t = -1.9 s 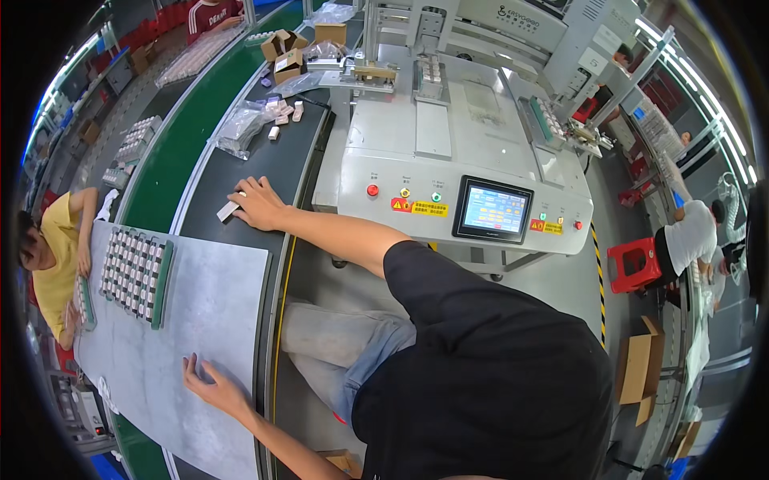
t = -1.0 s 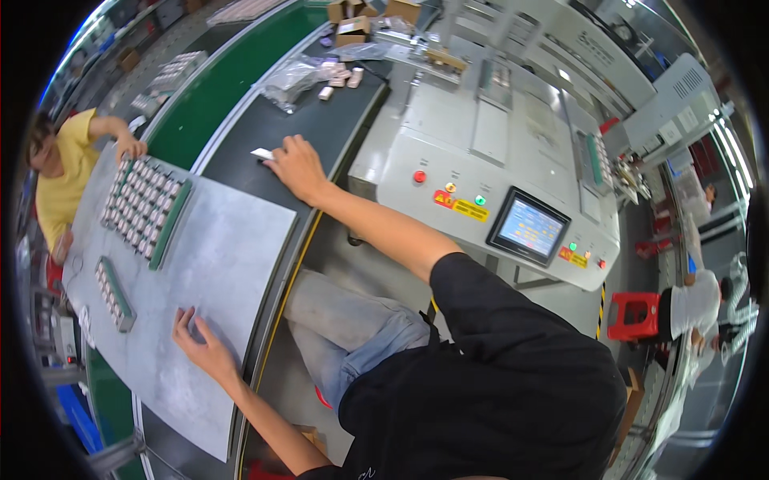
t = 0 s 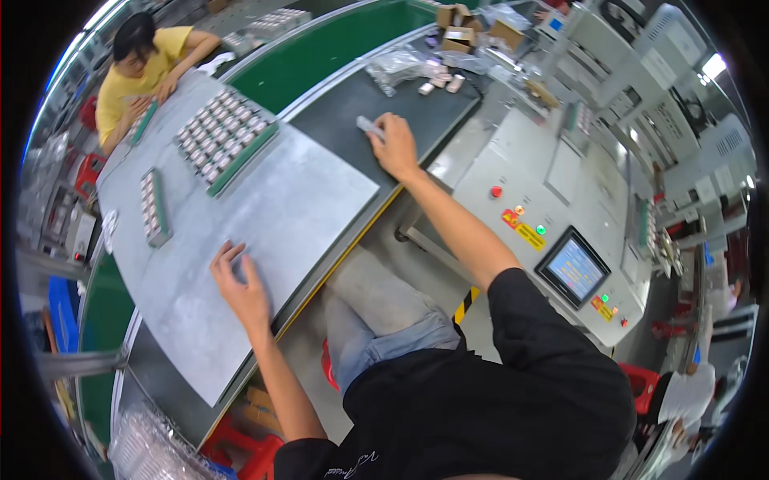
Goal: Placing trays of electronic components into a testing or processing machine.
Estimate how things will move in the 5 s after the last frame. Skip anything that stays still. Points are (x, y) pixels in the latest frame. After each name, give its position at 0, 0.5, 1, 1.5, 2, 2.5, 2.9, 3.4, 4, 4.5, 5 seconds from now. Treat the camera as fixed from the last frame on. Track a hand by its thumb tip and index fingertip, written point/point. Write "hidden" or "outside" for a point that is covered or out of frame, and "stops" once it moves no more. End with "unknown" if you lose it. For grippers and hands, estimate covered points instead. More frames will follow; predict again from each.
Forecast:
green tray of white components: (645, 226) (645, 226) (645, 226) (645, 226) (645, 226) (645, 226) (645, 226) (645, 226) (644, 237) (630, 246) (334, 232)
green tray of white components: (154, 206) (154, 206) (154, 206) (154, 207) (175, 249) (193, 269) (189, 255) (189, 257) (192, 257) (187, 259) (195, 258)
left hand: (244, 259)/(241, 247) (241, 259)/(239, 248) (252, 258)/(244, 249) (177, 218)/(138, 233) (195, 275)/(154, 281) (216, 286)/(175, 297) (213, 272)/(172, 282) (214, 276)/(176, 285) (218, 278)/(179, 289) (208, 293)/(173, 301) (320, 304)/(319, 259)
right hand: (370, 135)/(378, 127) (374, 133)/(378, 125) (372, 134)/(375, 120) (372, 135)/(379, 119) (362, 129)/(381, 113) (394, 306)/(402, 290) (453, 310)/(452, 306) (630, 271)/(633, 273) (630, 241)/(649, 259) (627, 259)/(620, 279) (365, 259)/(372, 242)

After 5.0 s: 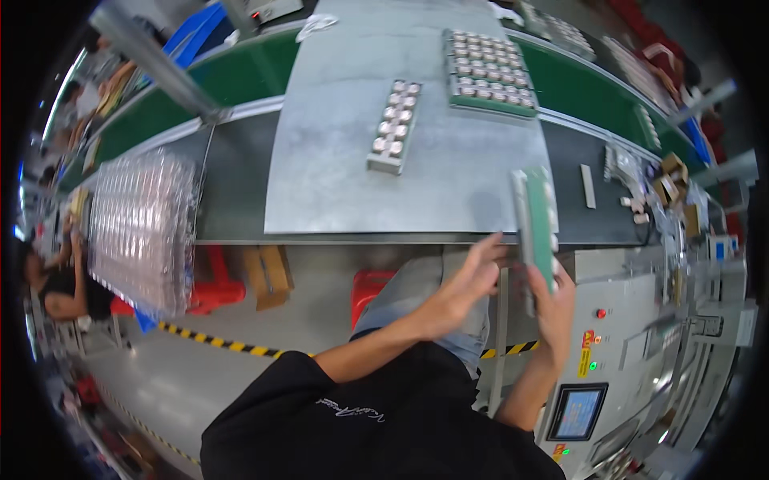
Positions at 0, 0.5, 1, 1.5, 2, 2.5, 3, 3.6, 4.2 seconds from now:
green tray of white components: (537, 234) (327, 170) (261, 70) (259, 67) (246, 63) stops
left hand: (490, 268)/(498, 235) (311, 160)/(343, 155) (277, 78)/(244, 75) (271, 70)/(240, 72) (347, 118)/(333, 100) (370, 150)/(352, 120) (361, 148)/(350, 119) (360, 146)/(354, 121) (366, 146)/(357, 123)
right hand: (526, 269)/(529, 261) (372, 238)/(397, 174) (441, 180)/(446, 169) (438, 183)/(442, 177) (372, 187)/(419, 131) (514, 146)/(536, 140) (576, 182)/(586, 184) (577, 186)/(590, 183) (578, 195)/(590, 195)

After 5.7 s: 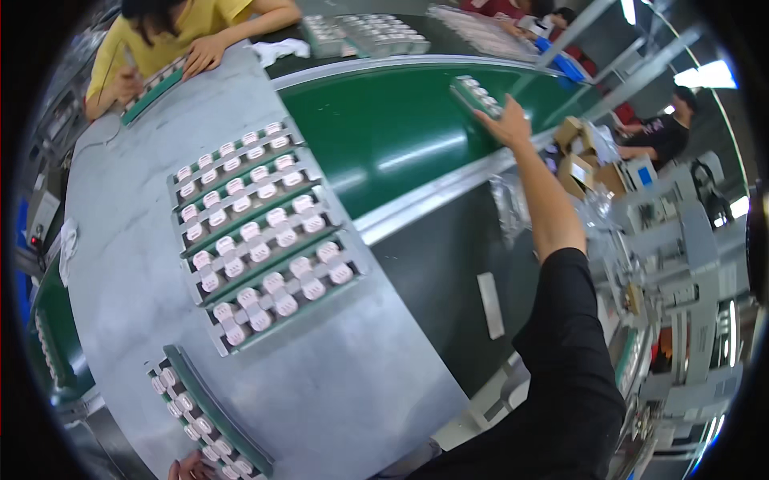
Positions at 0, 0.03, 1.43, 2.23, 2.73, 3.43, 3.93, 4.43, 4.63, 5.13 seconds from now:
green tray of white components: (204, 420) (204, 420) (204, 420) (204, 420) (204, 420) (204, 420) (203, 421) outside outside (623, 372)
green tray of white components: (628, 357) (628, 357) (628, 357) (621, 360) (542, 477) (64, 345) (61, 314) hidden hidden hidden
green tray of white components: (477, 97) (473, 99) (216, 120) stops
left hand: outside/(171, 458) outside/(174, 460) (185, 456)/(189, 434) (177, 435)/(175, 414) outside (83, 340)/(68, 335) (80, 299)/(65, 307) (110, 321)/(94, 317) (103, 323)/(95, 312) (106, 317)/(103, 304)
right hand: (475, 113)/(507, 99) (475, 114)/(506, 102) (383, 153)/(404, 116) (606, 368)/(624, 359) (535, 474)/(550, 421) (209, 443)/(194, 401) (254, 441)/(216, 399) outside/(379, 470) outside/(496, 446) (606, 370)/(625, 370)

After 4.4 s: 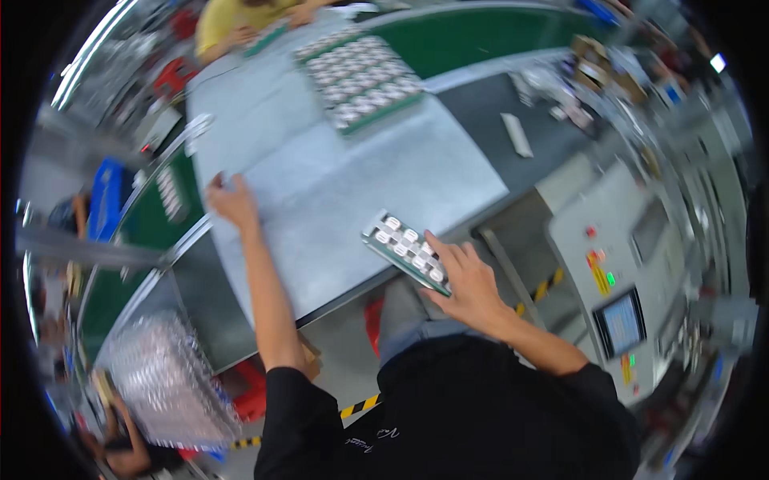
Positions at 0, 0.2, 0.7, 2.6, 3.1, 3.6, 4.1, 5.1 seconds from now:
silver block of magnet strips: (517, 134) (517, 134) (517, 134) (517, 134) (516, 131) (462, 202) (453, 220) (443, 231)
green tray of white components: (408, 253) (523, 257) (660, 241) (655, 225) stops
left hand: (231, 173)/(214, 175) (221, 181)/(213, 177) (224, 179)/(220, 174) (238, 178)/(235, 175) (236, 177)/(232, 172) (459, 200)/(450, 173) (444, 201)/(445, 192) (443, 209)/(443, 203)
right hand: (430, 291)/(435, 234) (519, 290)/(536, 248) (645, 242)/(666, 254) (609, 256)/(636, 243) (508, 132)/(525, 129) (466, 208)/(473, 179) (459, 224)/(459, 199) (467, 187)/(464, 179)

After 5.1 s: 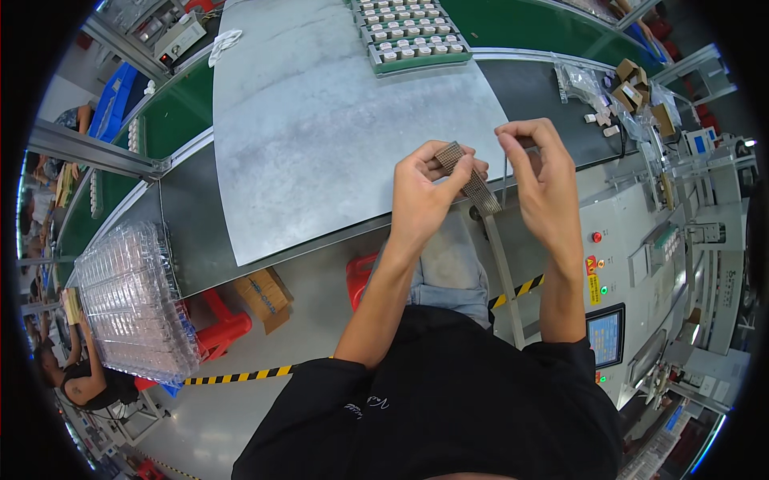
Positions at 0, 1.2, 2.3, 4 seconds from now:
silver block of magnet strips: (467, 178) (443, 165) (473, 199) (435, 149)
long thin metal strip: (505, 174) (505, 175) (583, 149) (581, 112)
left hand: (471, 157)/(471, 153) (422, 142)/(430, 141) (493, 209)/(491, 208) (403, 141)/(411, 128)
right hand: (503, 140)/(501, 132) (537, 173)/(528, 164) (661, 102)/(636, 103) unknown

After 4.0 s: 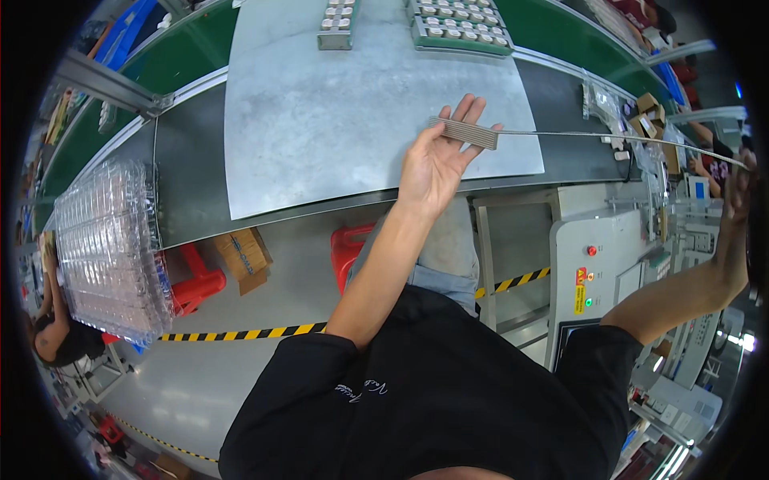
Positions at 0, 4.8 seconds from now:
silver block of magnet strips: (466, 133) (571, 112)
left hand: (441, 117)/(452, 107) (628, 203)/(648, 183)

